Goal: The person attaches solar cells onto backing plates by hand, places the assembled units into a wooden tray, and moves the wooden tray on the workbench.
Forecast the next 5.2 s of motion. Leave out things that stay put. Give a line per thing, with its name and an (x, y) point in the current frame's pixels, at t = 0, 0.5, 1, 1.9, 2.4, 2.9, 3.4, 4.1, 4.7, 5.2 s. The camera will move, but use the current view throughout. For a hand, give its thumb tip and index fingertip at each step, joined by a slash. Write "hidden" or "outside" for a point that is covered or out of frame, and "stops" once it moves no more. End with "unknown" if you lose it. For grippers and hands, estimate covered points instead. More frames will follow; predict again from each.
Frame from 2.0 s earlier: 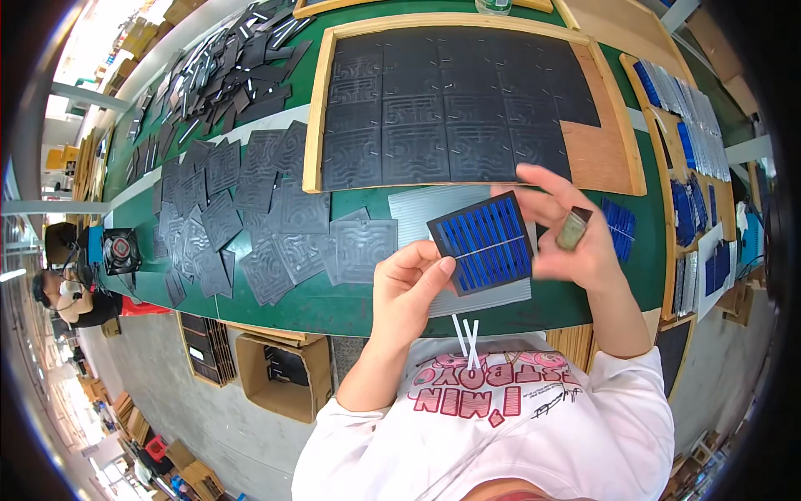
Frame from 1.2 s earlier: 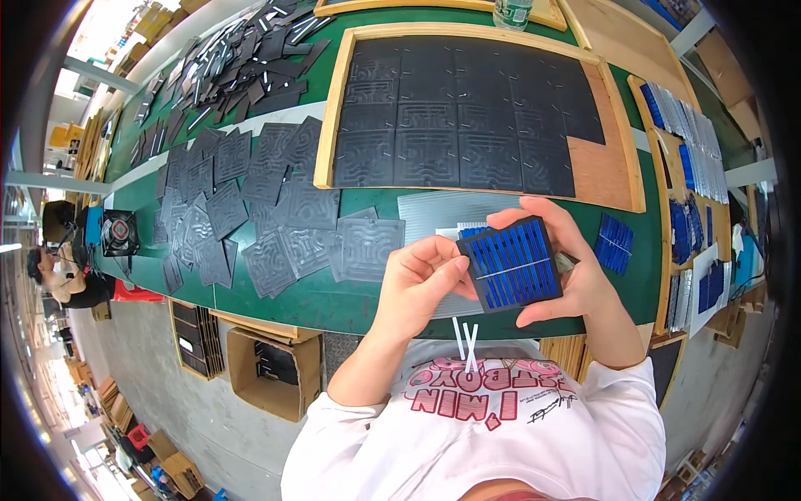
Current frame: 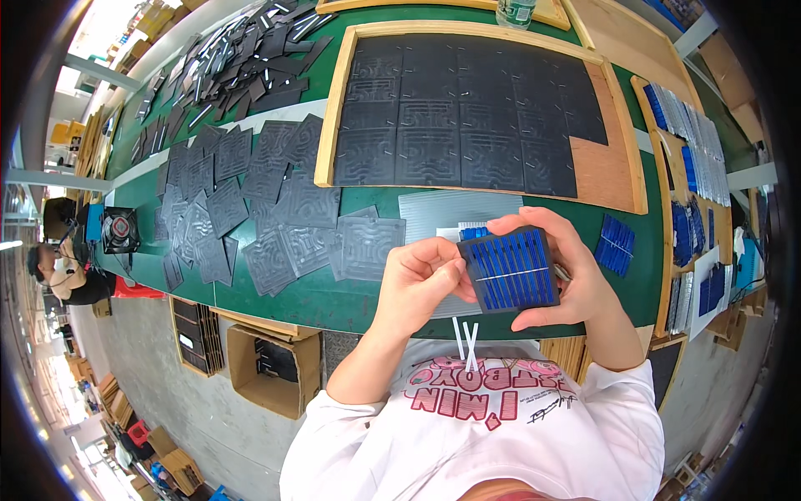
black plate with blue solar cells: (509, 269) (517, 257) (511, 258) (589, 145) stops
black square backing plate: (373, 248) (373, 248) (373, 248) (373, 248) (374, 250) (460, 306) (485, 289) (469, 276) (398, 246) (393, 244)
small tape-wrapped blade tool: (562, 271) (576, 257) (567, 258) (609, 149) (612, 209) (521, 315) hidden hidden (531, 281) (522, 280)
left hand: (459, 262)/(464, 269) (475, 271)/(481, 271) (467, 271)/(473, 273) (468, 336)/(462, 342) (376, 288)/(367, 221) (456, 359)/(453, 252) (438, 269)/(504, 265) (436, 260)/(501, 255) (353, 251)/(383, 190) (410, 300)/(365, 194)
right hand: (515, 339)/(518, 211) (524, 334)/(535, 192) (520, 334)/(523, 185) (586, 178)/(587, 102) (582, 215)/(582, 164) (495, 301)/(486, 289) (489, 271)/(511, 247) (484, 303)/(502, 279) (498, 298)/(503, 249) (497, 293)/(500, 237)

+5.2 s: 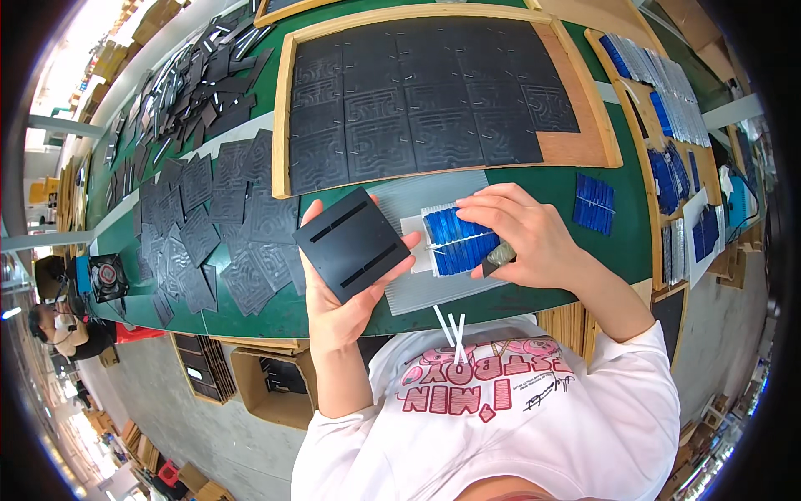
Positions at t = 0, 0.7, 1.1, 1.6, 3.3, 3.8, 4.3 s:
black square backing plate: (353, 244) (362, 238) (354, 245) (348, 251) (359, 244) (419, 238) (443, 243)
blue solar cell string: (461, 239) (504, 231) (598, 203) stops
small tape-wrapped blade tool: (498, 257) (532, 254) (605, 226) (483, 268) (502, 262) (519, 263) (504, 267)
left hand: (382, 297)/(320, 198) (389, 287)/(330, 198) (376, 292)/(319, 203) (375, 299)/(314, 208) (389, 293)/(331, 201) (437, 287)/(392, 190) (450, 296)/(419, 193)
right hand: (475, 274)/(466, 216) (509, 263)/(505, 201) (577, 234)/(594, 174) (466, 279)/(450, 227) (478, 279)/(464, 225) (480, 288)/(473, 215) (472, 284)/(457, 221)

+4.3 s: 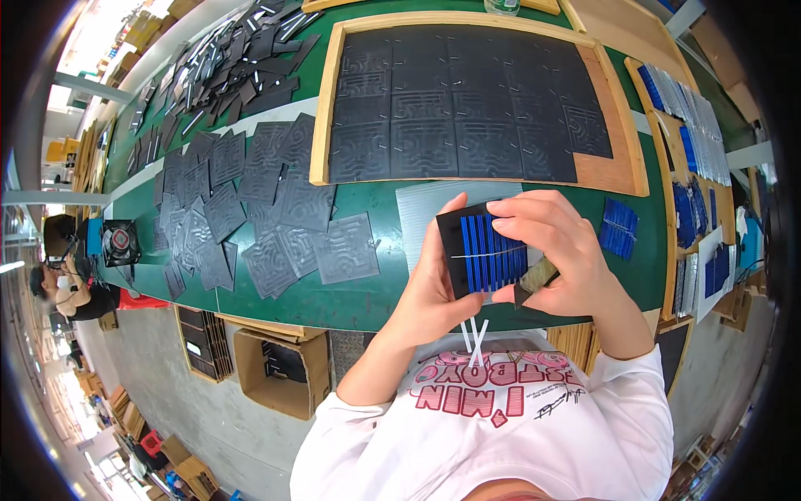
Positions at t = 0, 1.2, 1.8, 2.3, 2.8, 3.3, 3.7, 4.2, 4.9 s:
small tape-wrapped blade tool: (536, 278) (535, 278) (533, 281) (536, 283) (536, 283) (537, 283) (535, 282) (535, 279) (555, 257)
left hand: (476, 301)/(458, 197) (481, 299)/(460, 196) (487, 310)/(469, 199) (496, 312)/(471, 199) (501, 312)/(472, 199) (499, 308)/(472, 198) (495, 305)/(469, 196) (481, 272)/(473, 202) (479, 264)/(456, 196)
right hand: (500, 292)/(499, 228) (500, 291)/(499, 227) (502, 285)/(496, 229) (499, 291)/(502, 230) (501, 289)/(502, 230) (505, 287)/(504, 230) (508, 286)/(502, 229) (509, 285)/(498, 227) (512, 268)/(512, 240)

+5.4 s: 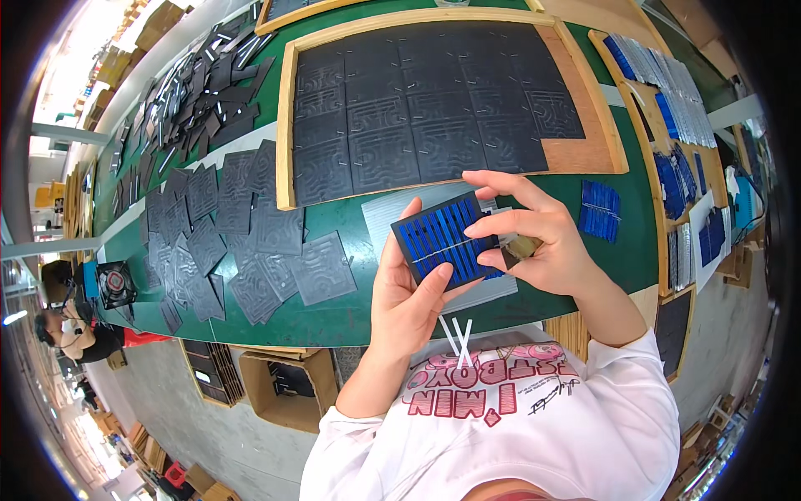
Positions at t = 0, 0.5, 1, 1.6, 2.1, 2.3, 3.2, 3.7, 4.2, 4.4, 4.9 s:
black square backing plate: (447, 244) (443, 239) (464, 243) (457, 236) (459, 234) (465, 239) (570, 152) (557, 150) stops
blue solar cell string: (448, 245) (446, 240) (465, 243) (459, 237) (461, 235) (468, 241) hidden hidden hidden hidden hidden
small tape-wrapped blade tool: (521, 248) (520, 242) (502, 241) (532, 213) (525, 228) (522, 219) (591, 139) (583, 134) (577, 146) (575, 154) (573, 133)
left hand: (447, 265)/(414, 204) (445, 264)/(416, 202) (451, 267)/(439, 209) (428, 260)/(409, 207) (435, 253)/(431, 255) (439, 255)/(437, 261) (493, 335)/(513, 312) (509, 340)/(524, 326) (509, 346)/(527, 331) (509, 347)/(527, 330) (511, 350)/(527, 337)
right hand: (481, 264)/(472, 239) (483, 263)/(474, 217) (465, 261)/(465, 181) (492, 238)/(487, 187) (477, 253)/(481, 180) (484, 249)/(484, 180) (578, 176)/(569, 103) (562, 152)/(561, 102) (554, 164)/(557, 110) (552, 177)/(554, 119) (551, 142)/(556, 100)

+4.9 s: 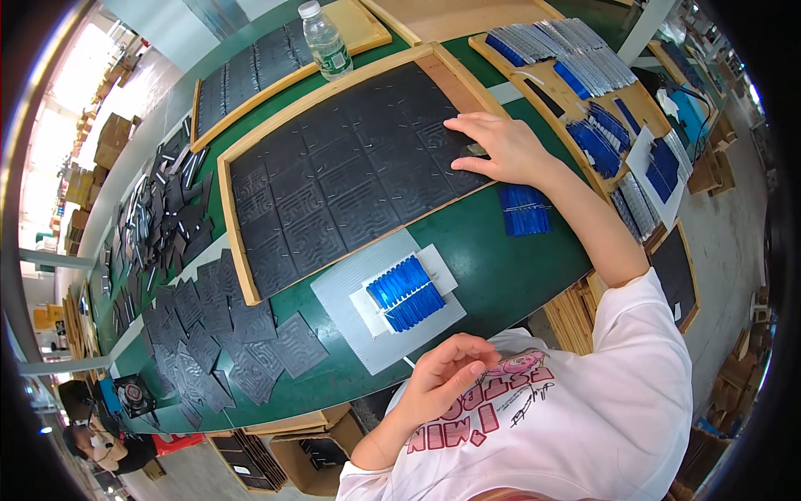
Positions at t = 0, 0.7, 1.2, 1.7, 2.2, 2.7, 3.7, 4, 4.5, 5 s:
empty wooden tray: hidden hidden hidden hidden (625, 298) (625, 298) (653, 347) (646, 232) (363, 157) (363, 154)
small tape-wrapped blade tool: (477, 149) (458, 130) (462, 134) (479, 168) (704, 241) hidden hidden hidden (528, 110) hidden
right hand: (459, 167)/(452, 125) (440, 144)/(438, 105) (443, 147)/(443, 104) (464, 193)/(452, 146) (710, 222)/(694, 206) (576, 242)/(580, 243) (690, 372)/(693, 370) (727, 336)/(741, 342) (514, 119)/(518, 103) (501, 115)/(507, 100)

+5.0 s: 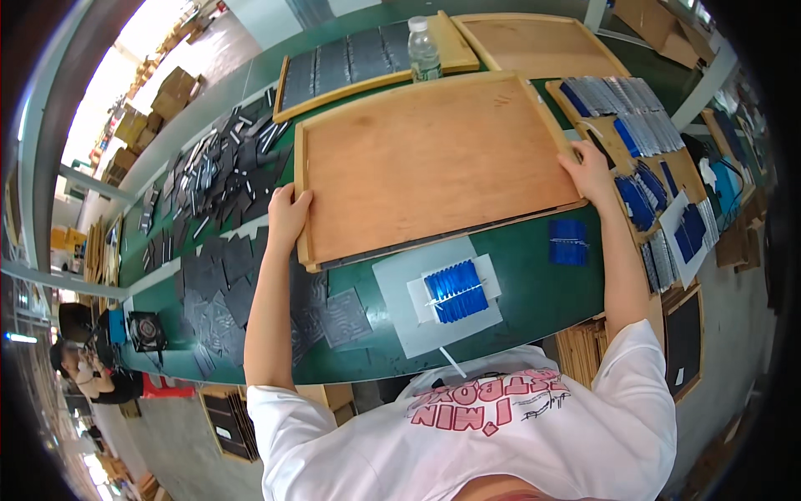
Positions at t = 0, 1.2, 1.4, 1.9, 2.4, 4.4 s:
empty wooden tray: (434, 165) (416, 169) stops
black square backing plate: (203, 359) (203, 359) (203, 359) (203, 359) (206, 359) (241, 355)
left hand: (308, 193)/(300, 190) (426, 477)/(424, 480) (428, 481)/(426, 483) (425, 473)/(423, 475) (224, 317)/(202, 317) (255, 357)/(223, 365)
right hand: (559, 157)/(566, 145) (580, 148)/(582, 137) (581, 150)/(582, 142) (585, 147)/(586, 138) (578, 154)/(584, 142) (545, 173)/(544, 160)

